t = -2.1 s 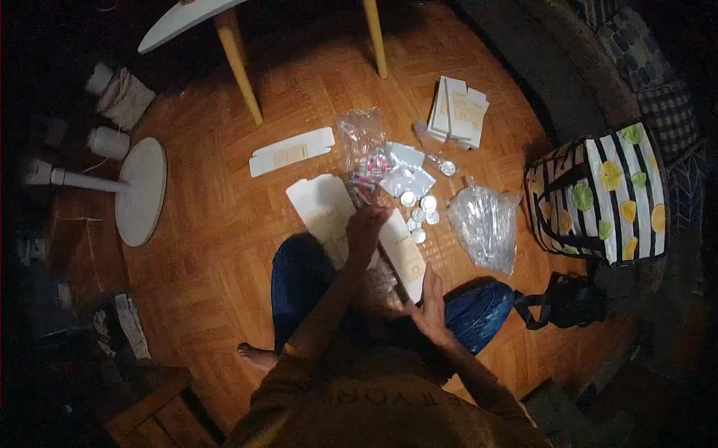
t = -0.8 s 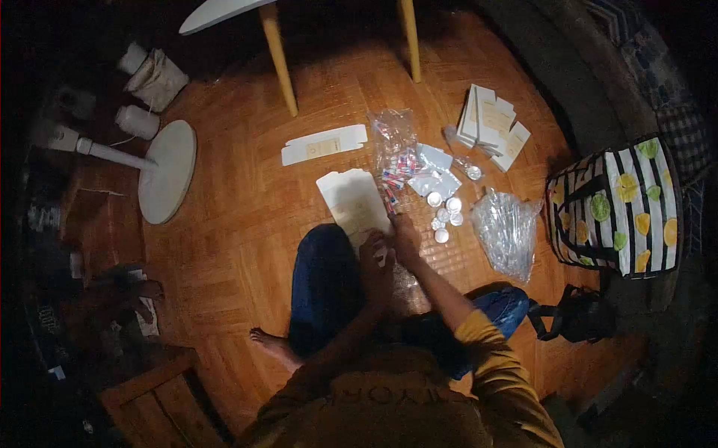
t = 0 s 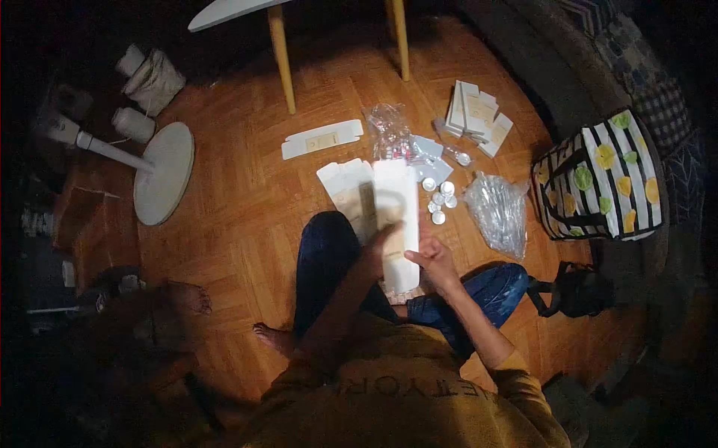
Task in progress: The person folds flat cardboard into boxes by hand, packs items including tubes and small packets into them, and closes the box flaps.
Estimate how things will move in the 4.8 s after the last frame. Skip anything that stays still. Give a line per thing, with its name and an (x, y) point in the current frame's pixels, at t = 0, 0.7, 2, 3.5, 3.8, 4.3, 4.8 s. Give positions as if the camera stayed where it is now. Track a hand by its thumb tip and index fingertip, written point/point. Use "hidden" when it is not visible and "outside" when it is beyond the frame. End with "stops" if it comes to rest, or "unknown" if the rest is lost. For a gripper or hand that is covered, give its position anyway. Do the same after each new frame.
white cardboard box with tan label: (396, 227) (434, 247) (432, 238) (423, 299) (422, 304) (429, 305) (431, 304)
left hand: (396, 226)/(404, 219) (447, 265)/(456, 254) (442, 223)/(441, 226) (426, 252)/(424, 249) (424, 249)/(425, 248) (445, 271)/(459, 283) (447, 276)/(460, 287)
right hand: (407, 255)/(415, 248) (461, 218)/(468, 197) (443, 268)/(433, 269) (452, 257)/(443, 257) (452, 256)/(448, 250) (455, 261)/(448, 256) (456, 259)/(451, 256)

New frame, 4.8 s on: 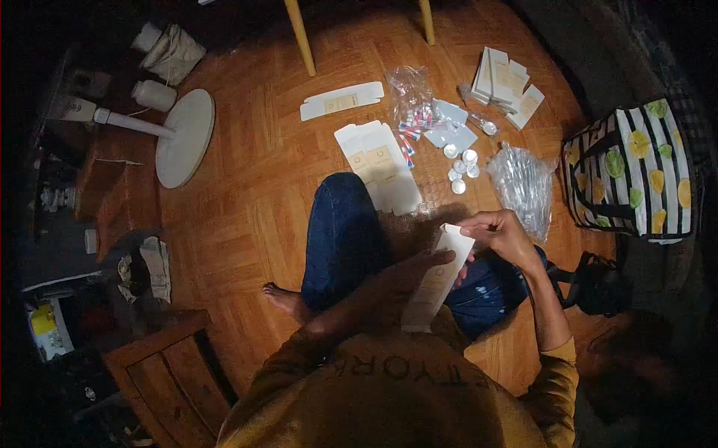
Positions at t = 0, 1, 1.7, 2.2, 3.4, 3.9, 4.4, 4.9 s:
white cardboard box with tan label: (438, 278) (439, 279) (446, 172) (450, 176) (437, 180) (434, 186) (432, 177) (439, 181)
small round white container: (470, 156) (470, 156) (470, 156) (470, 156) (476, 157) (454, 170) hidden hidden
small pale flat packet: (460, 138) (460, 138) (460, 138) (460, 138) (460, 138) (460, 138) (458, 130) (459, 166)
left hand: (452, 249)/(469, 263) (447, 235)/(470, 259) (464, 199)/(429, 162) (462, 194)/(443, 156) (446, 194)/(422, 161) (449, 196)/(423, 168) (443, 190)/(420, 166) (450, 190)/(426, 165)
right hand: (465, 231)/(461, 228) (472, 251)/(467, 241) (486, 141)/(489, 143) (578, 123)/(580, 117) (478, 156)/(481, 153) (453, 169)/(458, 168) (460, 130)/(470, 126) (460, 164)/(460, 161)

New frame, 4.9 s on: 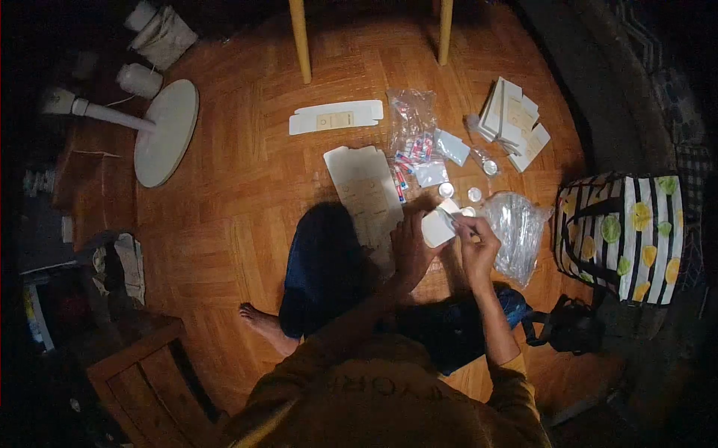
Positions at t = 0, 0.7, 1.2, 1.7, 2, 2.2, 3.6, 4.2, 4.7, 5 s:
white cardboard box with tan label: (433, 232) (430, 270) (430, 262) (410, 244) (408, 235) (432, 245) (442, 337) (453, 356) stops
small pale flat packet: (458, 223) (466, 248) (456, 243) hidden hidden hidden hidden hidden hidden hidden
small red and white tube: (402, 184) (402, 184) (402, 184) (404, 181) (438, 187) (467, 229) hidden hidden hidden hidden
left hand: (443, 242)/(422, 214) (443, 276)/(438, 246) (444, 267)/(432, 236) (429, 261)/(397, 233) (429, 251)/(395, 223) (447, 261)/(417, 228) (452, 286)/(454, 278) (477, 301)/(472, 302) (466, 320)/(475, 302) (468, 330)/(480, 321)
right hand: (461, 224)/(461, 220) (461, 259)/(459, 251) (461, 249)/(464, 246) (400, 185)/(408, 185) (435, 187)/(438, 185) (484, 218)/(486, 209) (474, 304)/(474, 301) (490, 313)/(482, 311) (481, 326)/(482, 317) (487, 321)/(484, 313)

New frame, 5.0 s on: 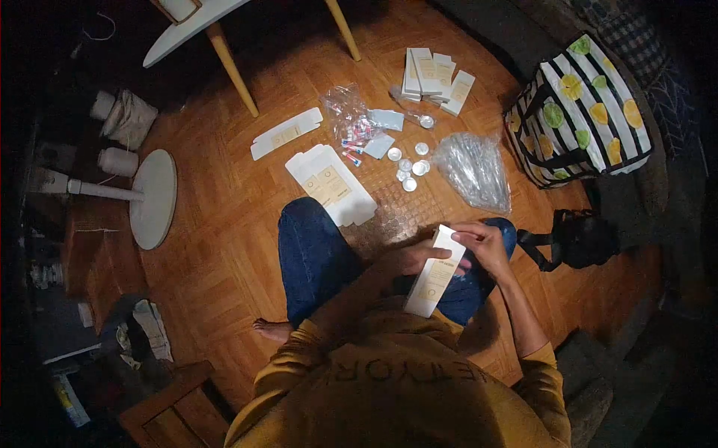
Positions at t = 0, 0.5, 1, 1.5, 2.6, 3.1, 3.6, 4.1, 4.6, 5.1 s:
white cardboard box with tan label: (435, 272) (432, 271) (433, 270) (430, 273) (459, 87) stops
white cardboard box with tan label: (340, 183) (340, 183) (340, 183) (340, 183) (340, 183) (340, 183) (340, 183) (332, 180) (381, 206) (400, 235)
left hand: (446, 249)/(460, 243) (446, 244)/(458, 250) (432, 226)/(459, 251) (445, 239)/(442, 220) (336, 170)/(336, 157) (276, 221)/(273, 201) (307, 194)/(303, 194) (315, 199)/(314, 194) (374, 198)/(394, 195) (409, 225)/(426, 225)
right hand: (459, 232)/(454, 228) (452, 231)/(447, 228) (452, 228)/(448, 227) (449, 237)/(445, 228) (459, 104)/(469, 101) (399, 164)/(398, 156) (336, 207)/(352, 184) (344, 199)/(359, 181) (414, 204)/(412, 185) (430, 186)/(433, 173)

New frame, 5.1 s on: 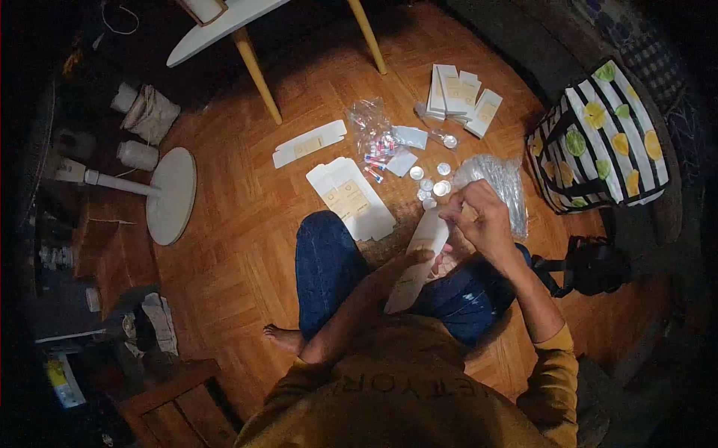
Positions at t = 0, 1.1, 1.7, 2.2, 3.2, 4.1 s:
white cardboard box with tan label: (418, 259) (418, 255) (415, 254) (425, 270) (416, 230) (434, 279)
left hand: (428, 252)/(444, 251) (422, 243)/(441, 252) (422, 243)/(441, 241) (436, 267)/(450, 268) (394, 195)/(404, 209) (436, 241)/(418, 214)
right hand: (452, 215)/(456, 203) (441, 213)/(446, 201) (466, 229)/(449, 220) (452, 252)/(449, 243) (441, 252)/(436, 256) (454, 241)/(456, 227)

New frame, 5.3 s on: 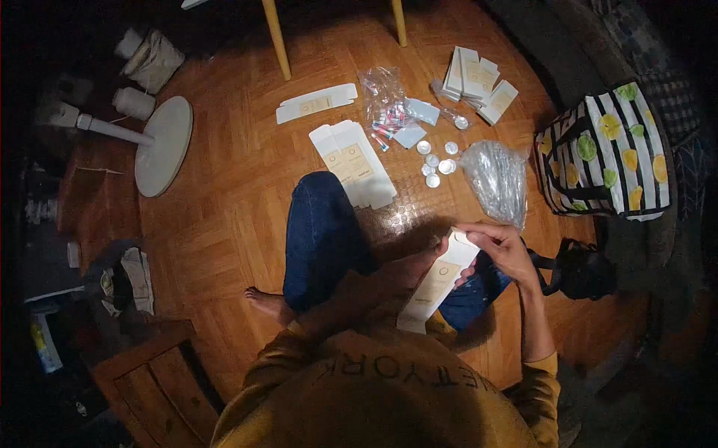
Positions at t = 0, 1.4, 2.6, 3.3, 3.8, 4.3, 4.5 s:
white cardboard box with tan label: (440, 280) (440, 227) (374, 171) (388, 171) (382, 168) (424, 191) (425, 189)
small pale flat packet: (409, 134) (409, 134) (409, 134) (409, 134) (409, 125) (432, 183) hidden
left hand: (440, 235)/(473, 262) (415, 215)/(435, 214) (391, 178)/(360, 166) (407, 178)/(381, 159) (397, 179)/(367, 164) (432, 203)/(417, 173) (435, 202)/(420, 171)
right hand: (468, 237)/(461, 227) (468, 193)/(466, 185) (380, 130)/(382, 129) (389, 149)/(385, 146) (414, 126)/(417, 125) (436, 188)/(430, 183) (444, 188)/(443, 182)

